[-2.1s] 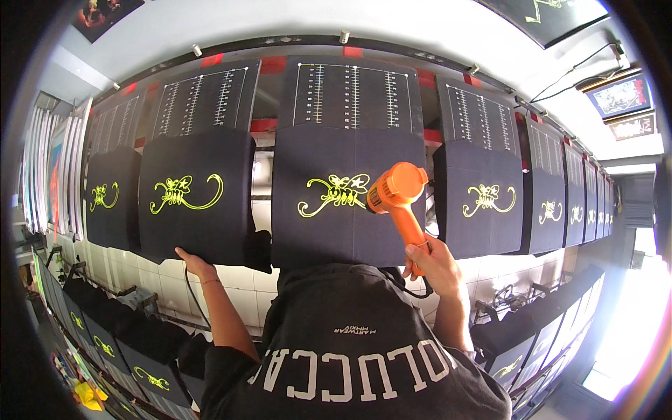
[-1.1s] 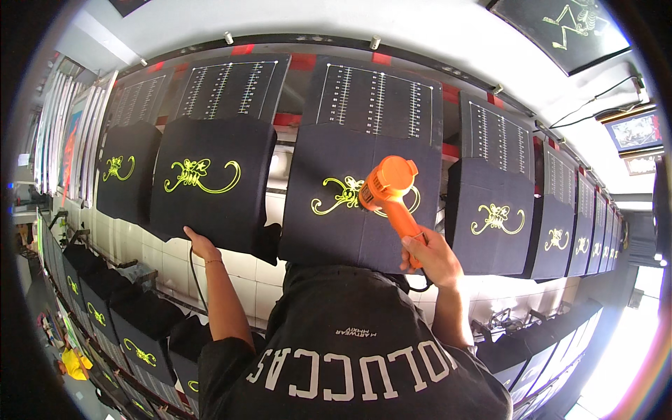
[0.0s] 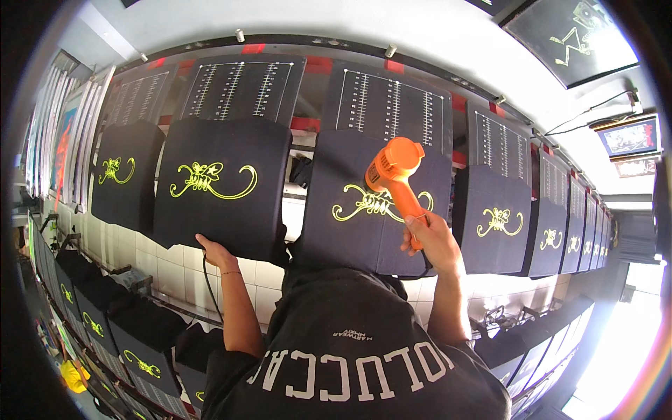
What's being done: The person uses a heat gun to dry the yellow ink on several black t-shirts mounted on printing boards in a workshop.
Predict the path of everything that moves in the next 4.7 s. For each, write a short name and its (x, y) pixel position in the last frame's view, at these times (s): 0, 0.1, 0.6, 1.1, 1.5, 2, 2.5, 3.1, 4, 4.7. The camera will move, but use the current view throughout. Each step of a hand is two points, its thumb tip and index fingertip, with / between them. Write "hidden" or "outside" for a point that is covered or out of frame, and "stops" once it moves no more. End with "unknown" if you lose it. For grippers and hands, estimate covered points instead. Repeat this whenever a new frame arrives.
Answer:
orange heat gun: (396, 173) (395, 172) (406, 182) (423, 185) (428, 184) (423, 191) (418, 208) (395, 206) (367, 179) (387, 199)
left hand: (196, 234)/(211, 233) (196, 234)/(211, 234) (195, 234)/(211, 235) (195, 234)/(209, 235) (195, 234)/(209, 235) (190, 238)/(198, 236) (175, 234)/(185, 227) stops
right hand: (404, 218)/(401, 221) (403, 217)/(400, 219) (415, 227)/(412, 228) (425, 232)/(423, 232) (429, 228)/(426, 232) (423, 235)/(419, 239) (418, 252)/(413, 255) (399, 253)/(396, 253) (375, 227)/(374, 230) (391, 246)/(389, 247)

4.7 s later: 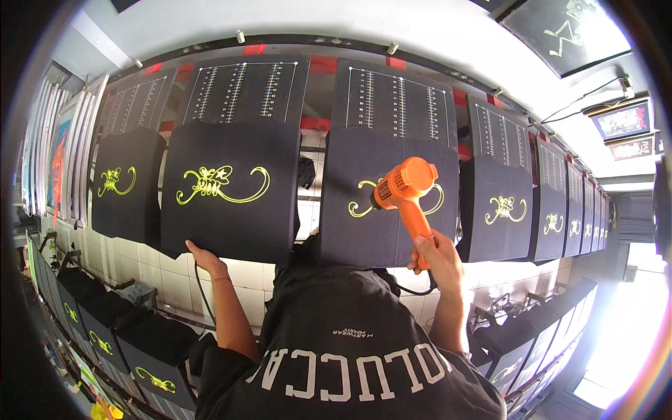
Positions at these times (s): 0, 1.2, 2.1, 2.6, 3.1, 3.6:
orange heat gun: (406, 192) (380, 197) (248, 145) (247, 155) (252, 155) (264, 159)
left hand: (186, 241)/(196, 232) (186, 239)/(197, 233) (115, 239)/(125, 237) (114, 228)/(127, 228) stops
right hand: (414, 238)/(411, 239) (396, 245)/(392, 245) (244, 191)/(252, 199) (240, 200)/(248, 209) (242, 203)/(251, 208) (252, 206)/(260, 211)

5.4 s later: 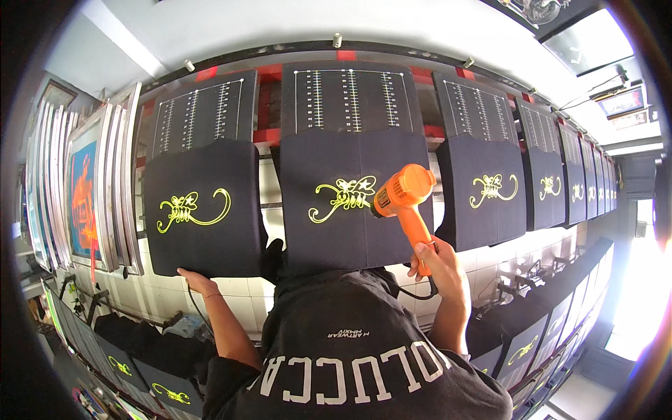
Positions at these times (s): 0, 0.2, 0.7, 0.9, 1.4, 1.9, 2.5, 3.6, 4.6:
orange heat gun: (405, 198) (394, 193) (382, 185) (382, 175) (393, 165) (386, 170) (380, 179) (336, 174) (356, 181)
right hand: (415, 244)/(410, 246) (405, 240)/(401, 242) (396, 232)/(393, 234) (394, 221)/(390, 225) (399, 210)/(396, 216) (398, 215)/(395, 219) (394, 224)/(391, 228) (350, 223)/(350, 224) (371, 228)/(372, 231)

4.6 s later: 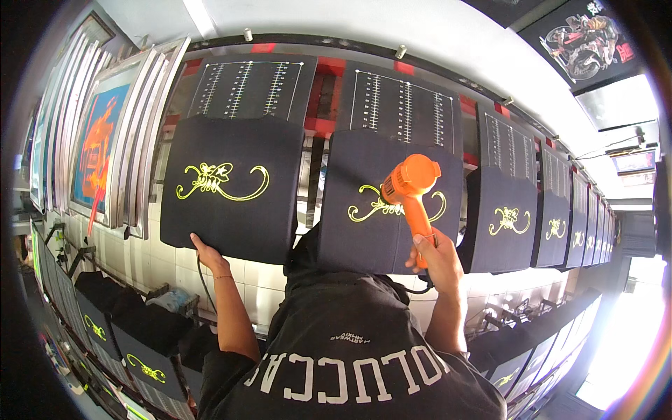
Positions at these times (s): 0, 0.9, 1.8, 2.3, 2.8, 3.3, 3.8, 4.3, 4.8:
orange heat gun: (410, 188) (433, 207) (406, 195) (397, 208) (382, 212) (378, 202) (280, 170) (234, 149) (247, 149)
left hand: (191, 233)/(204, 228) (190, 234)/(201, 227) (191, 232)/(204, 227) (191, 232)/(205, 228) (192, 232)/(205, 229) (191, 233)/(204, 231) (112, 262)/(119, 267) unknown
right hand: (417, 234)/(414, 237) (436, 251)/(430, 251) (414, 242)/(408, 244) (411, 256)/(405, 255) (396, 261)/(391, 259) (392, 251)/(387, 250) (294, 216)/(292, 222) (236, 189)/(243, 200) (243, 193)/(249, 205)

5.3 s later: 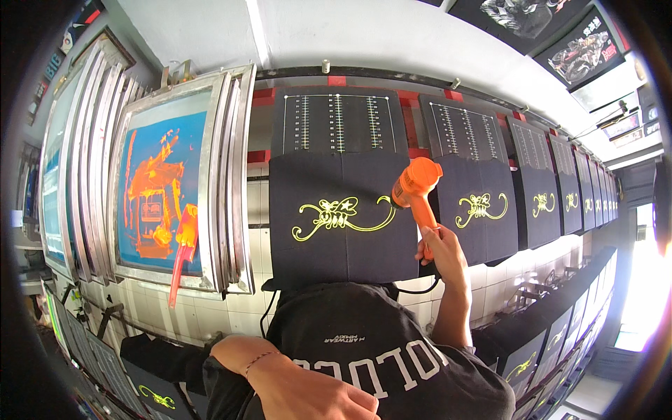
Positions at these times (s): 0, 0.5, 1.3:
orange heat gun: (417, 190) (414, 205) (381, 219)
right hand: (424, 226)/(420, 235) (424, 244)/(420, 252) (401, 259)/(398, 264)

